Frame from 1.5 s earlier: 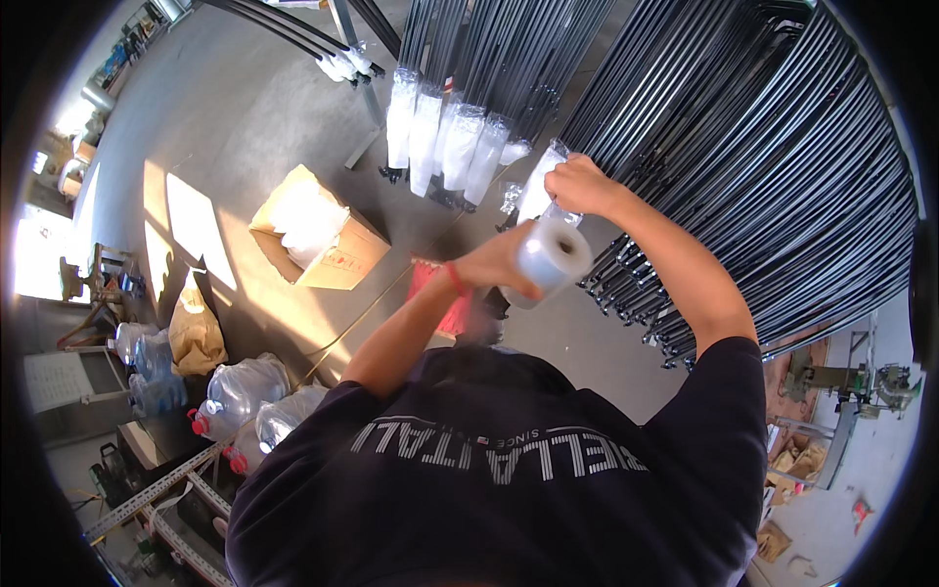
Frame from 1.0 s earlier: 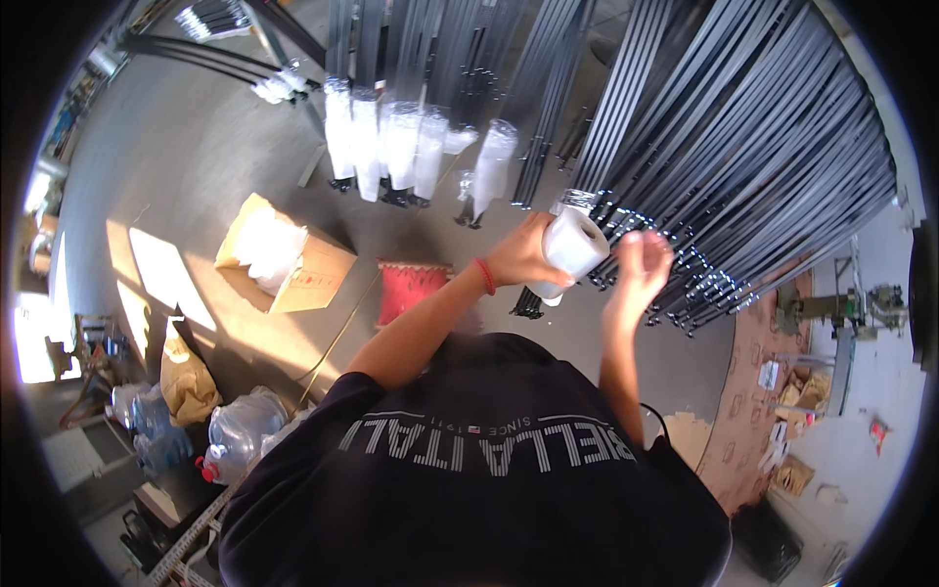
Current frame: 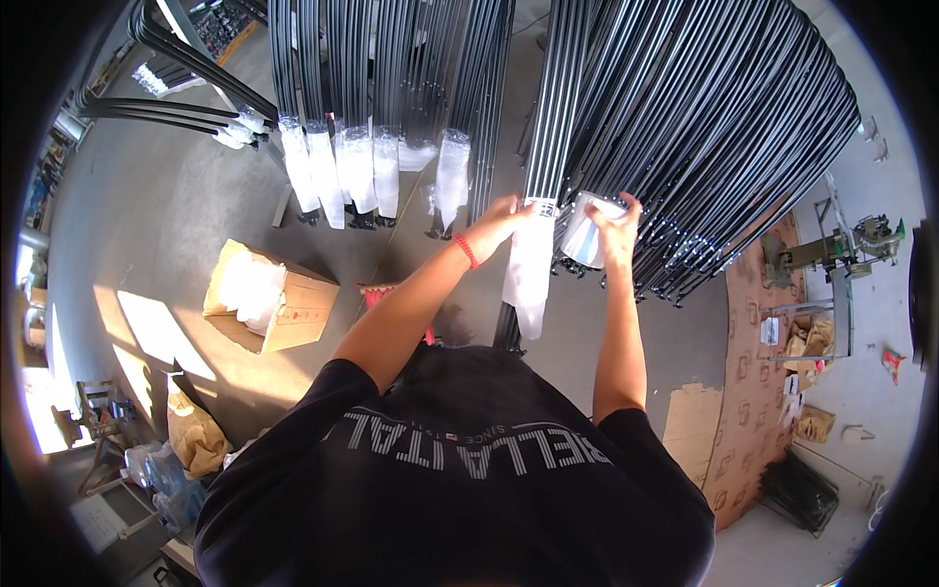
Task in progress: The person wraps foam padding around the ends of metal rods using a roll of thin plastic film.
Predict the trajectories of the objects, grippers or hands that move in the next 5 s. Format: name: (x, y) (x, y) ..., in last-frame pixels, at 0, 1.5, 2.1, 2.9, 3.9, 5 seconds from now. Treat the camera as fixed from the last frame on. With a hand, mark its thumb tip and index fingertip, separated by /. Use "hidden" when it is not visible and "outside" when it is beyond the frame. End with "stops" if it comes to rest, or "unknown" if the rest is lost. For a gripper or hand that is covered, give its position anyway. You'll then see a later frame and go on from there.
roll of clear plastic film: (591, 229) (426, 217) (455, 248) (518, 251) (524, 221) (514, 216)
black rod bundle with foam-wrapped end: (547, 169) (486, 171) (484, 164) (498, 172) (489, 173) (485, 171)
left hand: (541, 205)/(550, 207) (423, 223)/(428, 191) (451, 274)/(459, 208) (475, 219)/(482, 212) (497, 225)/(499, 211) (496, 222)/(497, 208)
right hand: (588, 210)/(622, 198) (473, 225)/(463, 205) (462, 213)/(452, 205) (542, 256)/(534, 225) (508, 234)/(538, 194) (499, 243)/(529, 192)

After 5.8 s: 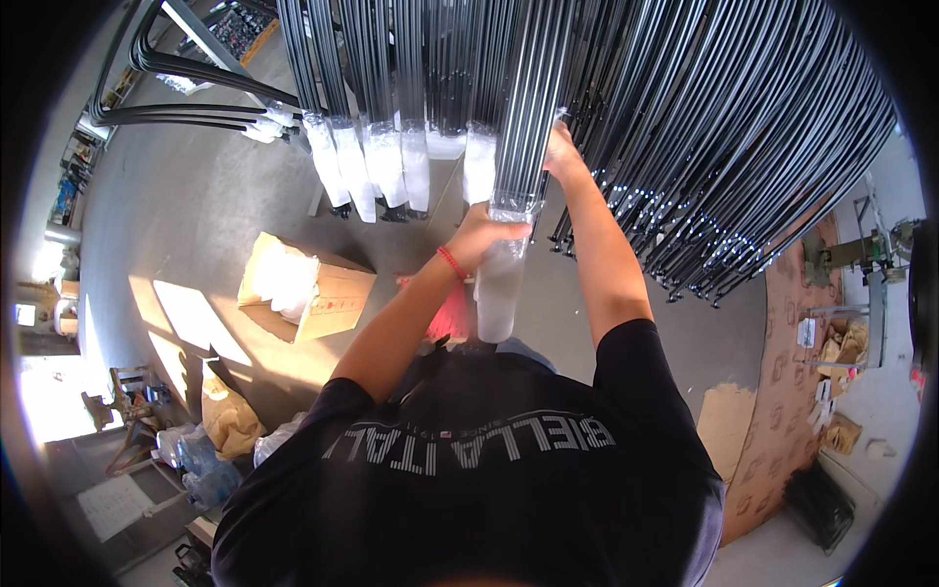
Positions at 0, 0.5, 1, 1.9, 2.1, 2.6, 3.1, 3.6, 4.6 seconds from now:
roll of clear plastic film: (574, 213) (598, 213) (575, 167) outside outside outside hidden hidden outside
black rod bundle with foam-wrapped end: (519, 169) (507, 167) (509, 159) (534, 91) (527, 59) outside stops
black rod bundle with foam-wrapped end: (484, 106) (484, 106) (484, 106) (484, 106) (484, 106) (484, 106) outside outside outside
left hand: (526, 220)/(526, 212) (516, 194)/(512, 204) (498, 172)/(524, 189) (557, 53)/(556, 49) (549, 45)/(544, 39) outside unknown
right hand: (525, 131)/(536, 120) (631, 242)/(594, 191) (613, 194)/(561, 151) (614, 21)/(592, 0) outside outside unknown

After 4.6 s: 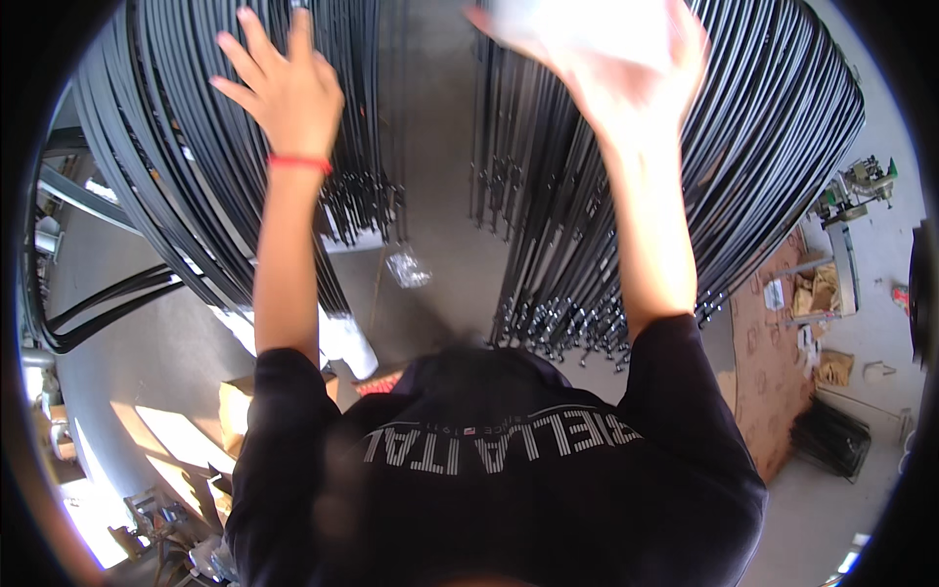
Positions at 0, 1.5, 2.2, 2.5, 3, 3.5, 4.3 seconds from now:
roll of clear plastic film: (580, 26) (455, 451) (443, 409) (434, 401) (477, 399) (552, 405) (511, 393)
red woven folding stool: (380, 384) (380, 384) (380, 384) (399, 398) (432, 391) (513, 387) (523, 395)
left hand: (333, 63)/(345, 9) (462, 468)/(452, 442) (384, 432)/(373, 425) (387, 428)/(385, 426) (403, 420)/(403, 412) (497, 408)/(497, 405) (440, 437)/(441, 432)
right hand: outside (457, 459)/(452, 420) (445, 412)/(454, 410) (440, 405)/(442, 403) (487, 405)/(481, 402) (559, 411)/(554, 407) (506, 402)/(527, 384)

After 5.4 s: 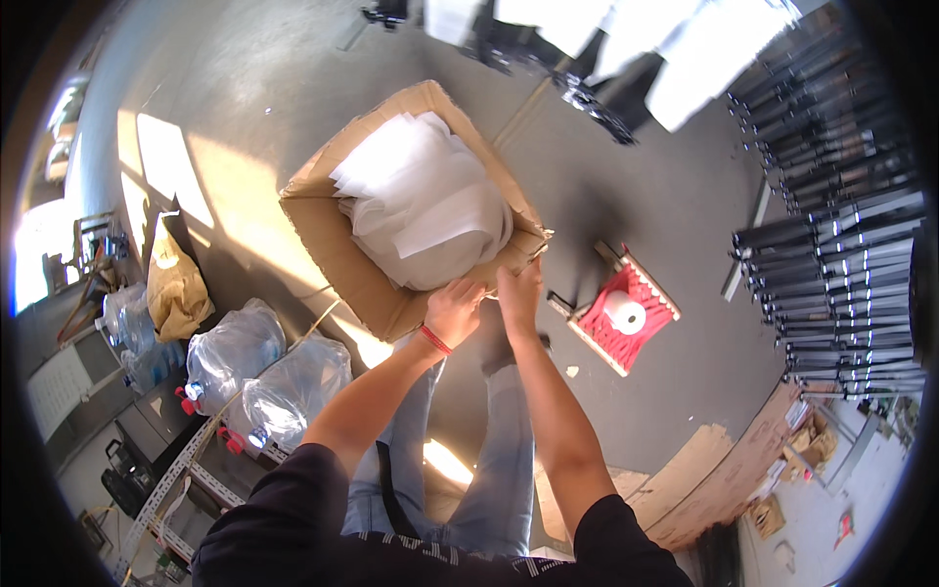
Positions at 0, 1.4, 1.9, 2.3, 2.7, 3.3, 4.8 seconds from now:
open cardboard box of foam sheets: (415, 208) (762, 185) stops
white foam sheet: hidden (736, 401) (853, 376) hidden (905, 348) hidden (883, 164)
left hand: (473, 296)/(478, 289) (728, 388)/(737, 383) unknown
right hand: (505, 268)/(524, 247) (831, 475)/(871, 434) (853, 416)/(857, 388) unknown

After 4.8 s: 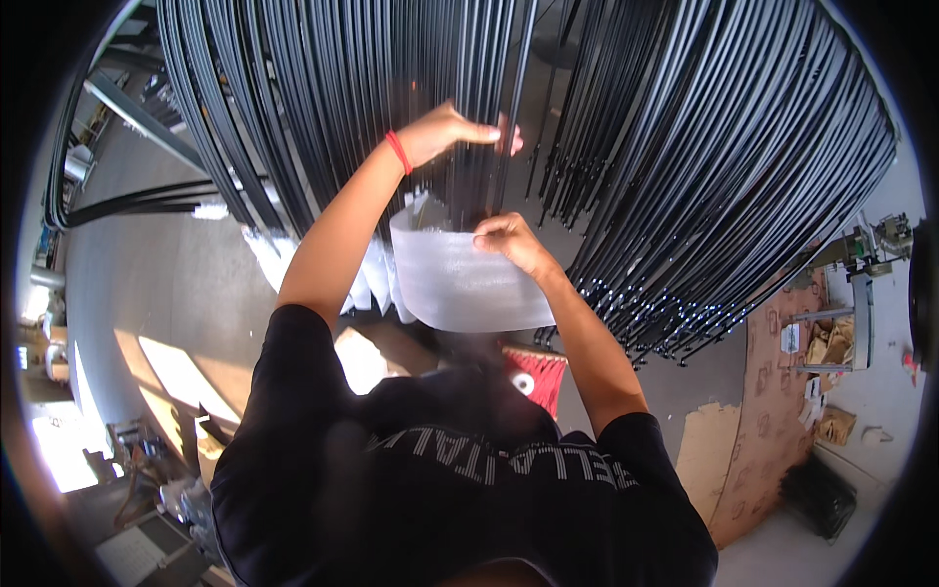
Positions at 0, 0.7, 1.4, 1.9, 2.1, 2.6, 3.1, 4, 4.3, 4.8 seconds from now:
white foam sheet: (467, 279) (470, 327) (477, 360) (468, 361) (475, 355) (516, 278) (531, 203) (512, 332) (502, 305) (495, 315)
bunch of bare black metal rods: (481, 125) (481, 225) (474, 236) (475, 223) (479, 193) (498, 132) (492, 99) (475, 219) (445, 215) (465, 196)
single bent black metal rod: (518, 95) (520, 207) (508, 219) (505, 212) (515, 177) (581, 121) (646, 82) hidden hidden hidden
left hand: (498, 137)/(511, 131) (476, 292)/(492, 272) (463, 300)/(460, 295) (460, 312)/(451, 270) (477, 292)/(481, 254) (493, 258)/(496, 240) (491, 261)/(496, 242) (478, 256)/(489, 239) (454, 246)/(450, 217) (465, 234)/(475, 230)
right hand: (473, 240)/(476, 243) (489, 310)/(489, 307) (487, 329)/(487, 326) (486, 323)/(485, 322) (495, 324)/(493, 321) (556, 228)/(556, 224) (597, 159)/(597, 159) (489, 258)/(495, 236) (484, 247)/(484, 226) (466, 257)/(471, 251)

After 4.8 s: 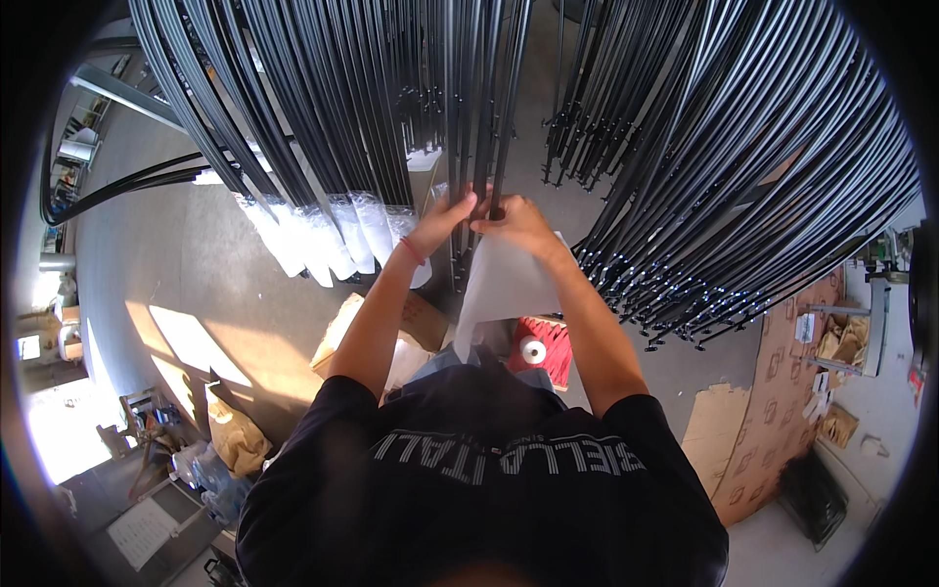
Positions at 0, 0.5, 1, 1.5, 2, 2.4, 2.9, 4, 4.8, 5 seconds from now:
white foam sheet: (506, 286) (514, 315) (513, 317) (519, 330) (532, 341) (533, 338) (528, 327) (528, 323) (531, 342) (533, 351)
bunch of bare black metal rods: (475, 154) (503, 126) (508, 78) (503, 157) (498, 244) (513, 237) (504, 226) (496, 226) (491, 239) (493, 241)
left hand: (474, 197)/(486, 192) (504, 234)/(503, 207) (501, 233)/(491, 210) (503, 241)/(499, 214) (502, 240)/(502, 220) (503, 263)/(488, 252) (485, 276)/(476, 269) (503, 254)/(497, 242) (495, 271)/(499, 259) (500, 275)/(509, 265)
right hand: (476, 221)/(482, 214) (509, 246)/(511, 240) (507, 245)/(508, 235) (503, 262)/(496, 249) (493, 288)/(489, 280) (504, 273)/(503, 262) (508, 261)/(511, 253) (502, 263)/(501, 259) (502, 282)/(503, 277) (501, 296)/(500, 286)

